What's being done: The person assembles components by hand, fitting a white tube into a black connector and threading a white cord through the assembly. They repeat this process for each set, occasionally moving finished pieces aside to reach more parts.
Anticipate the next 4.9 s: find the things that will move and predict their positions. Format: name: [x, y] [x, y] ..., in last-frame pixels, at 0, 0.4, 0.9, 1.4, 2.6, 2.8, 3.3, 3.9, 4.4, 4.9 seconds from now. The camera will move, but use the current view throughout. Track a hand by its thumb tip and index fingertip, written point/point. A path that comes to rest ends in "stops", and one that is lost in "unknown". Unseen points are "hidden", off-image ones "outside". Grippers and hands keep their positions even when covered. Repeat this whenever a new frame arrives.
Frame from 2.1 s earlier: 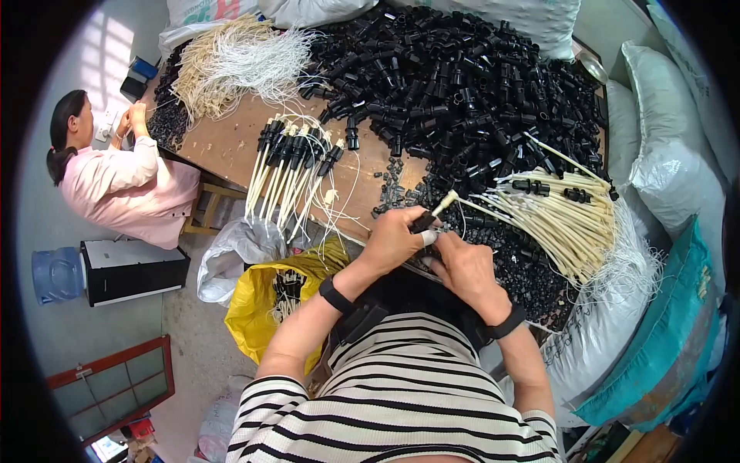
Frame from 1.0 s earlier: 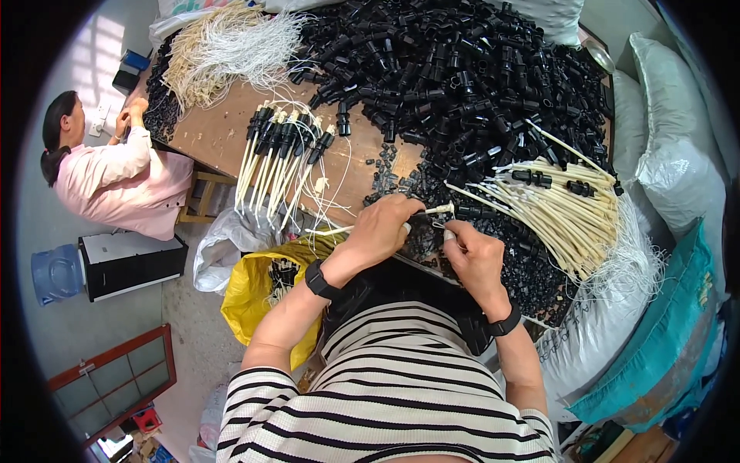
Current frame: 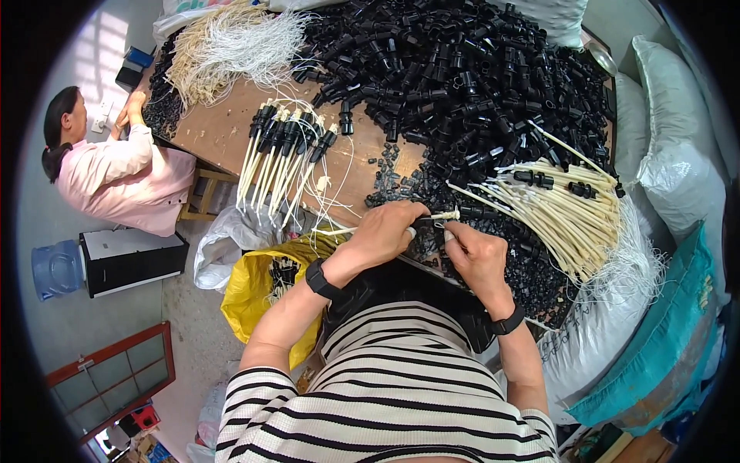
cream tube with black connector and white cord: [393, 223] [393, 231] [403, 233] [409, 249] [415, 240] [420, 235] [404, 217] [409, 226] stops
left hand: [406, 230]/[423, 210] [407, 237]/[428, 214] [413, 230]/[420, 230] [414, 235]/[422, 231] [378, 174]/[393, 156] [367, 165]/[382, 151] [440, 219]/[448, 199] [429, 215]/[429, 209] [430, 215]/[430, 210] [430, 235]/[442, 216]
right hand: [450, 235]/[448, 226] [441, 241]/[436, 228] [442, 238]/[439, 227] [439, 236]/[433, 232] [446, 231]/[444, 231] [452, 227]/[449, 230] [447, 221]/[441, 217] [445, 229]/[445, 222] [449, 234]/[447, 223] [467, 237]/[453, 219]

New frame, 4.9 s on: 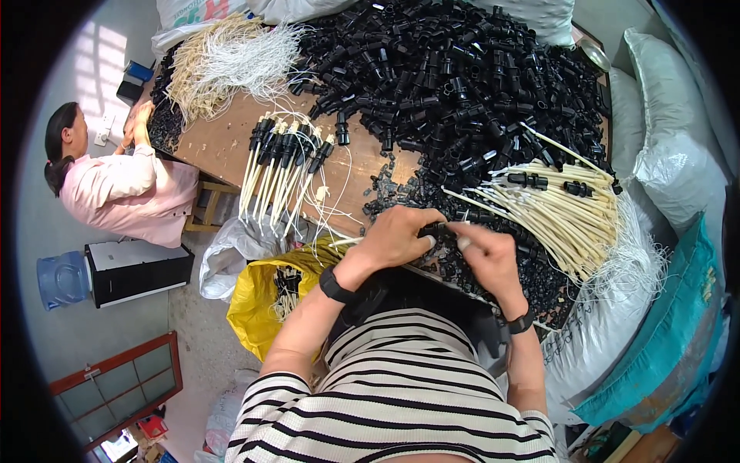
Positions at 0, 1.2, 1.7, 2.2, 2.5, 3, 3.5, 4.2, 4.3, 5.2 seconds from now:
cream tube with black connector and white cord: [405, 234] [370, 242] [344, 230] [299, 177] [299, 177] hidden hidden hidden hidden hidden
cream tube with white cord: hidden hidden hidden hidden hidden [540, 224] [461, 252] [424, 216] [411, 214] [406, 230]
black plastic connector: hidden hidden hidden hidden [440, 174] [423, 188] [437, 228] [424, 217] [412, 215] [427, 231]
left hand: [428, 241]/[440, 223] [398, 240]/[409, 225] [389, 226]/[396, 218] [357, 165]/[363, 145] [438, 185]/[456, 176] [413, 205]/[429, 176] [423, 223]/[439, 221] [427, 221]/[433, 213] [418, 221]/[424, 212] [407, 237]/[427, 218]
right hand: [464, 242]/[450, 225] [432, 253]/[419, 237] [420, 246]/[421, 233] [438, 262]/[437, 246] [537, 244]/[538, 235] [536, 237]/[538, 230] [448, 245]/[447, 228] [429, 258]/[432, 243] [430, 252]/[442, 241] [443, 239]/[439, 231]

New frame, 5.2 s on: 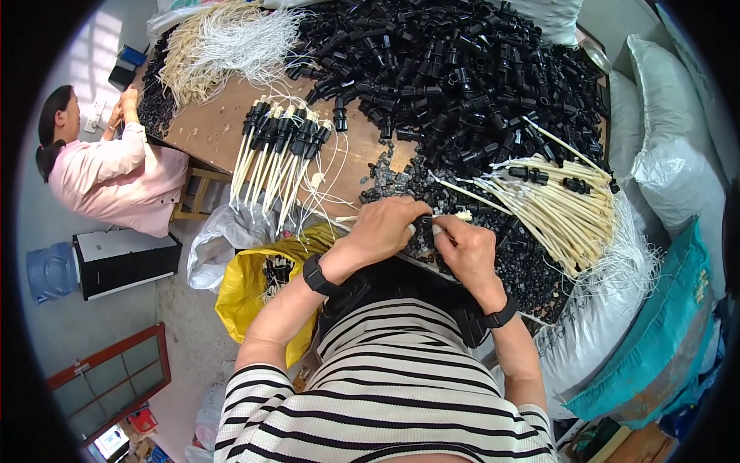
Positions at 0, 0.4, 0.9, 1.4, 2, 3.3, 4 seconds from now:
cream tube with white cord: [402, 219] [412, 228] [410, 241] [405, 232] [414, 235] [387, 228] [297, 152]
black plastic connector: [423, 220] [426, 229] [423, 240] hidden hidden [419, 226] hidden
left hand: [403, 226]/[424, 207] [415, 230]/[430, 209] [396, 211]/[403, 198] [416, 218]/[419, 211] [423, 215]/[428, 205] [420, 232]/[422, 218] [332, 131]/[344, 109]
right hand: [440, 229]/[436, 220] [436, 235]/[433, 224] [436, 233]/[434, 230] [443, 221]/[440, 222] [438, 227]/[439, 222] [433, 229]/[440, 223] [434, 246]/[434, 228]

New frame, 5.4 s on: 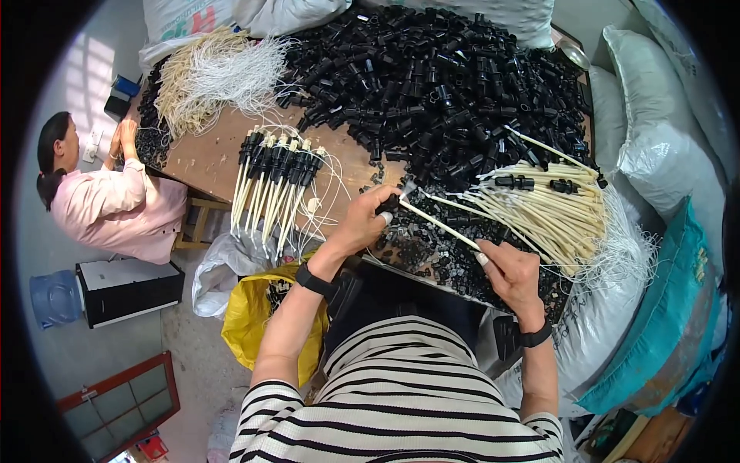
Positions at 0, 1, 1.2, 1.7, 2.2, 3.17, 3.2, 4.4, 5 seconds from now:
cream tube with white cord: [453, 233] [379, 232] [374, 234] [382, 244] [399, 259] [384, 241] [384, 240] [392, 248] [409, 243]
black plastic connector: [387, 206] [398, 224] [402, 229] [411, 237] [416, 253] hidden hidden hidden [429, 240]
left hand: [386, 218]/[400, 199] [392, 239]/[402, 220] [387, 239]/[404, 220] [401, 253]/[421, 222] [357, 202]/[364, 184] [418, 230]/[425, 210] [417, 229]/[424, 209] [410, 240]/[412, 236] [388, 203]/[397, 188]
right hand: [484, 256]/[480, 243] [433, 242]/[432, 235] [433, 238]/[433, 231] [422, 249]/[420, 239] [430, 245]/[428, 241] [427, 234]/[423, 235] [427, 235]/[421, 235] [423, 242]/[417, 236] [439, 232]/[437, 234]

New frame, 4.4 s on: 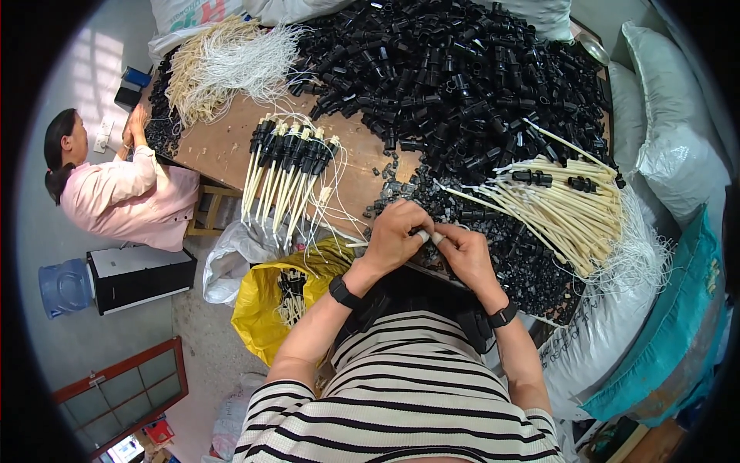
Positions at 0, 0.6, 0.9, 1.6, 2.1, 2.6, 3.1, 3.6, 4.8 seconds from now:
cream tube with white cord: [405, 241] [423, 236] [409, 233] [429, 242] [393, 238] [257, 178] hidden hidden hidden
black plastic connector: hidden [443, 234] [444, 235] [449, 240] [437, 239] [264, 141] hidden hidden hidden
cream tube with white cord: hidden hidden hidden hidden hidden hidden [526, 223] [500, 233] [403, 202]
black plastic connector: hidden hidden hidden hidden hidden hidden [367, 126] [403, 177] [410, 195]
left hand: [423, 233]/[426, 230] [402, 194]/[411, 180] [444, 240]/[464, 232] [446, 247]/[464, 220] [431, 243]/[444, 229] [298, 152]/[292, 133] [376, 136]/[376, 127] [389, 185]/[404, 164] [416, 205]/[421, 202]
right hand: [437, 236]/[431, 229] [454, 226]/[451, 227] [447, 227]/[442, 222] [473, 238]/[468, 230] [453, 243]/[456, 228] [439, 247]/[441, 234] [557, 243]/[558, 239] [494, 232]/[487, 214] [452, 251]/[463, 244]

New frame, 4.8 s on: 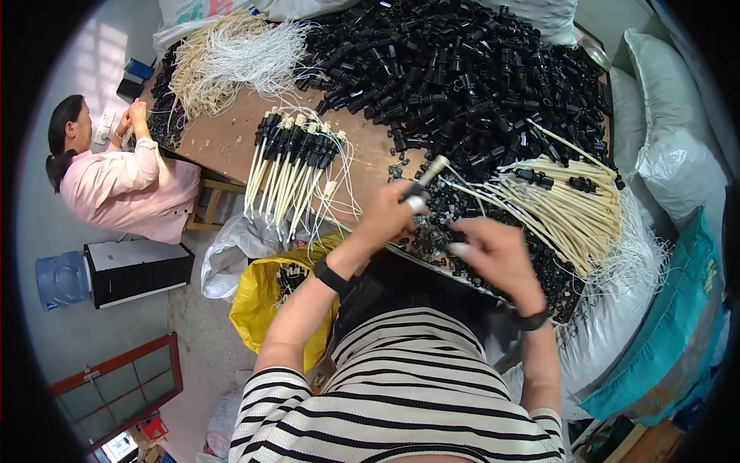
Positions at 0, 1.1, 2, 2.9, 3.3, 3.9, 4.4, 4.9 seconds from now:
cream tube with white cord: [407, 198] [401, 225] [422, 231] [411, 222] [419, 230] [396, 227] [256, 174] hidden
black plastic connector: [414, 191] [437, 226] [445, 233] [452, 229] [451, 227] [439, 230] [266, 137] hidden
left hand: [419, 201]/[424, 198] [422, 233]/[443, 212] [382, 167]/[391, 159] [453, 218]/[470, 194] [444, 221]/[455, 204] [434, 234]/[446, 222] [292, 139]/[282, 116] [381, 144]/[391, 131]
right hand: [456, 247]/[466, 239] [456, 234]/[454, 223] [461, 231]/[457, 227] [457, 222]/[450, 218] [471, 225]/[464, 219] [451, 236]/[456, 222] [444, 234]/[442, 218] [542, 238]/[544, 229]

